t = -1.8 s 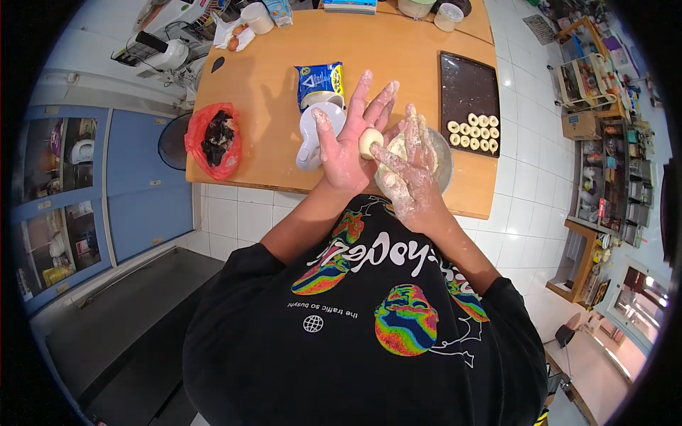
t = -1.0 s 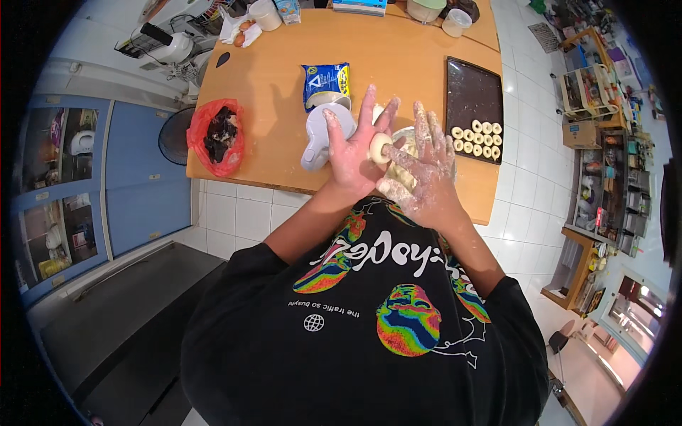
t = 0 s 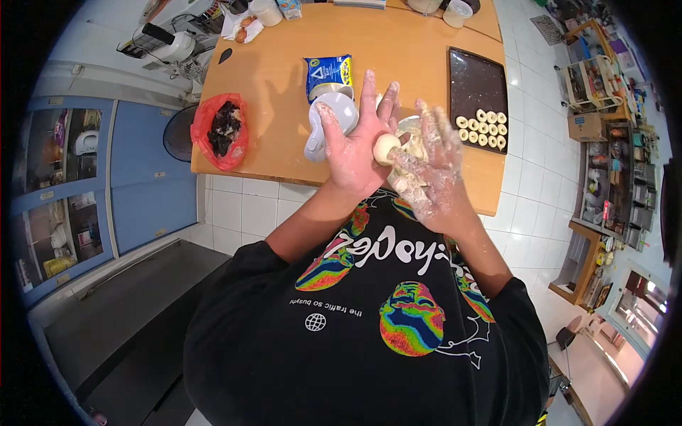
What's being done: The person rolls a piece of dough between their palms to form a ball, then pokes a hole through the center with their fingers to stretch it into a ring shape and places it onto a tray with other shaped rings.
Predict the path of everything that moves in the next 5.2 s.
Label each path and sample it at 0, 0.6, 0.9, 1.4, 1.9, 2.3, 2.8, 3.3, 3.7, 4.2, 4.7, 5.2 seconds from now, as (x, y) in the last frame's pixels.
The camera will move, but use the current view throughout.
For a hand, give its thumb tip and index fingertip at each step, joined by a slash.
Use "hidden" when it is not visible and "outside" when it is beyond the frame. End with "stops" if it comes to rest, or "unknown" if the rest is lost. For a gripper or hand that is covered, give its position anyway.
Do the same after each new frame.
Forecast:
small dough ring: (386, 149) (383, 150) (382, 158) (386, 159) (393, 156) (388, 145) (385, 146) (416, 129) (405, 130) (413, 144) (411, 145) (417, 146)
right hand: (394, 186)/(393, 151) (389, 190)/(389, 156) (390, 193)/(391, 157) (396, 187)/(395, 156) (395, 188)/(398, 149) (385, 195)/(393, 146) (380, 198)/(390, 144) (414, 182)/(422, 133) (414, 178)/(414, 138) (433, 159)/(434, 154) (425, 156)/(426, 147) (425, 156)/(427, 140)

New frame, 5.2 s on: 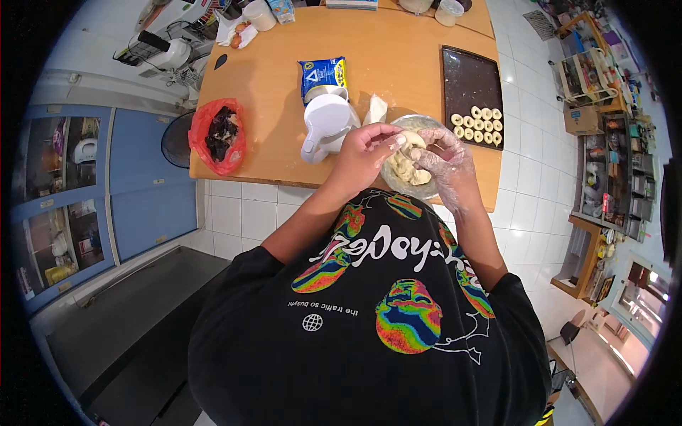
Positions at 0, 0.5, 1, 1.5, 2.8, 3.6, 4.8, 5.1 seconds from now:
small dough ring: (411, 144) (409, 151) (424, 153) (455, 146) (463, 110) stops
large dough lump: (410, 168) (410, 168) (410, 168) (410, 168) (410, 168) (410, 168) (418, 150) (410, 158)
left hand: (399, 140)/(403, 133) (399, 140)/(402, 136) (411, 160)/(415, 141) (440, 147)/(444, 134) (458, 113)/(455, 112) (457, 113)/(454, 104) (376, 151)/(372, 141) (377, 153)/(374, 141)
right hand: (419, 153)/(420, 137) (423, 155)/(417, 141) (435, 155)/(431, 146) (460, 154)/(456, 142) (464, 118)/(463, 111) (476, 129)/(475, 126) (408, 164)/(406, 159) (418, 154)/(414, 146)

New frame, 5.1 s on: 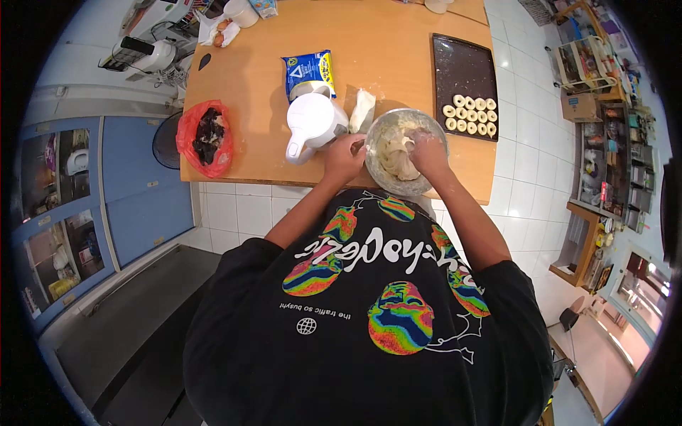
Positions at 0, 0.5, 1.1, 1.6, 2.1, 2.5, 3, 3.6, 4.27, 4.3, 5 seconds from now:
small dough piece: hidden hidden hidden hidden hidden hidden hidden hidden (423, 143) (420, 144) (402, 137)
left hand: (365, 149)/(362, 137) (372, 150)/(365, 142) (369, 150)/(364, 138) (367, 149)/(363, 140) (367, 151)/(361, 141) (366, 152)/(360, 143) (366, 152)/(360, 142) (367, 151)/(360, 141) (373, 142)/(368, 122) (377, 142)/(372, 121) (390, 144)/(390, 130)
right hand: (409, 148)/(404, 140) (402, 152)/(398, 146) (408, 160)/(402, 155) (408, 155)/(413, 148) (411, 146)/(414, 134) (407, 159)/(407, 152) (426, 137)/(426, 134) (411, 158)/(411, 154) (449, 107)/(420, 117) (449, 108)/(420, 117) (427, 134)/(422, 132)

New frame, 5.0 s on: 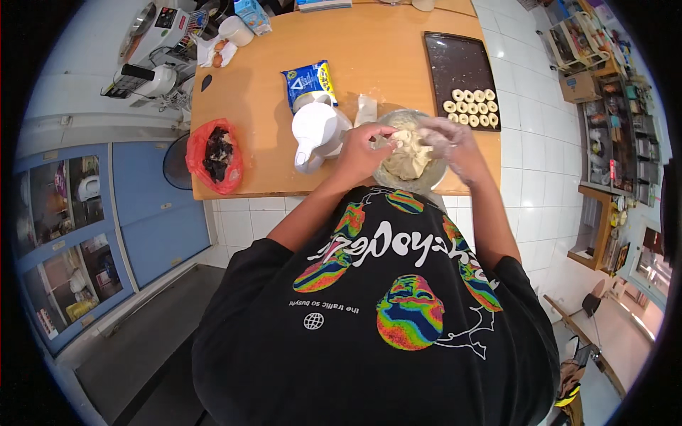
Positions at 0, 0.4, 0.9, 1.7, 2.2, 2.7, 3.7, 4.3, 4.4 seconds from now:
small dough piece: (404, 137) (411, 126) (359, 145) hidden hidden (417, 156) hidden hidden hidden
left hand: (393, 145)/(392, 132) (352, 114)/(363, 96) (335, 111)/(361, 103) (332, 107)/(379, 94) (376, 100)/(425, 89) (360, 102)/(400, 77) (408, 130)/(436, 79) (365, 105)/(420, 84) (376, 104)/(425, 85)
right hand: (427, 131)/(423, 129) (410, 131)/(412, 111) (406, 142)/(412, 112) (365, 155)/(358, 103) (398, 142)/(403, 76) (414, 169)/(411, 96) (420, 161)/(417, 83) (418, 192)/(399, 119) (431, 147)/(418, 81)

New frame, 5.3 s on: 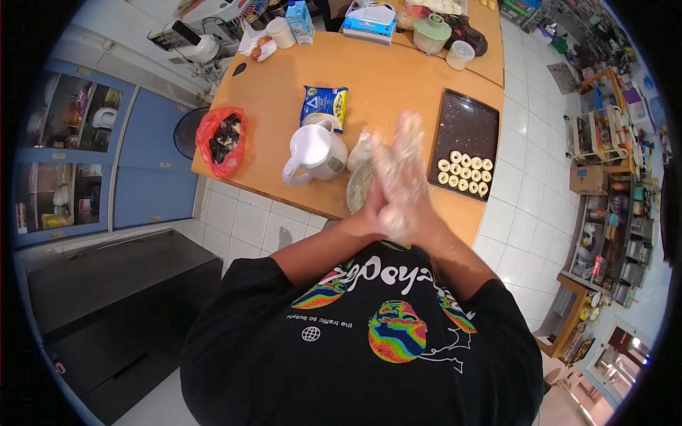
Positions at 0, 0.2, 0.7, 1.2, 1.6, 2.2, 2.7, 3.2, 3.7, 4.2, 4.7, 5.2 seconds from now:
left hand: (341, 164)/(391, 126) (350, 144)/(398, 135) (371, 156)/(415, 138) (363, 160)/(393, 131) (363, 164)/(395, 127) (358, 137)/(414, 130) (369, 148)/(425, 137) (389, 158)/(426, 146) (372, 150)/(413, 142) (356, 151)/(404, 138) (357, 148)/(407, 140) (364, 152)/(416, 145)
right hand: (379, 209)/(383, 140) (373, 236)/(362, 169) (378, 217)/(382, 143) (370, 222)/(370, 145) (365, 217)/(376, 138) (383, 241)/(375, 165) (396, 205)/(399, 137) (391, 204)/(398, 142) (370, 225)/(376, 159) (372, 240)/(372, 178) (379, 221)/(382, 156) (394, 184)/(409, 133)

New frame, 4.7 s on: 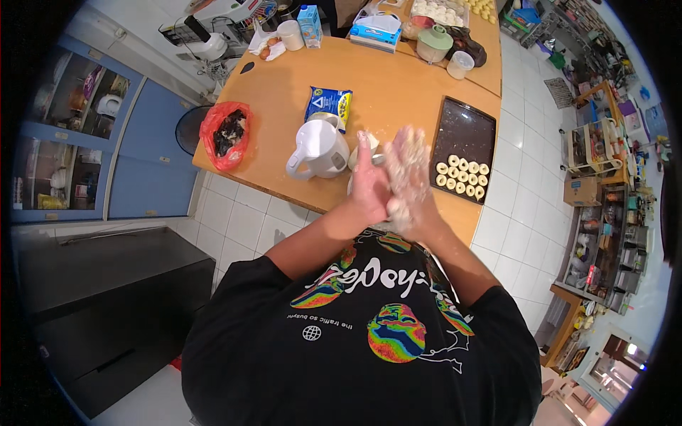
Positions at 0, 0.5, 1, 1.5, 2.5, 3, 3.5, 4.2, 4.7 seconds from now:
left hand: (363, 138)/(410, 135) (370, 143)/(419, 139) (382, 146)/(420, 146) (353, 135)/(401, 132) (383, 161)/(414, 141) (382, 141)/(416, 138) (371, 131)/(406, 132) (374, 139)/(409, 136) (371, 137)/(409, 134)
right hand: (385, 202)/(389, 143) (398, 171)/(413, 126) (386, 183)/(392, 133) (377, 215)/(373, 156) (397, 186)/(400, 129) (386, 191)/(405, 138) (374, 226)/(386, 149) (384, 215)/(388, 141) (374, 216)/(383, 143)

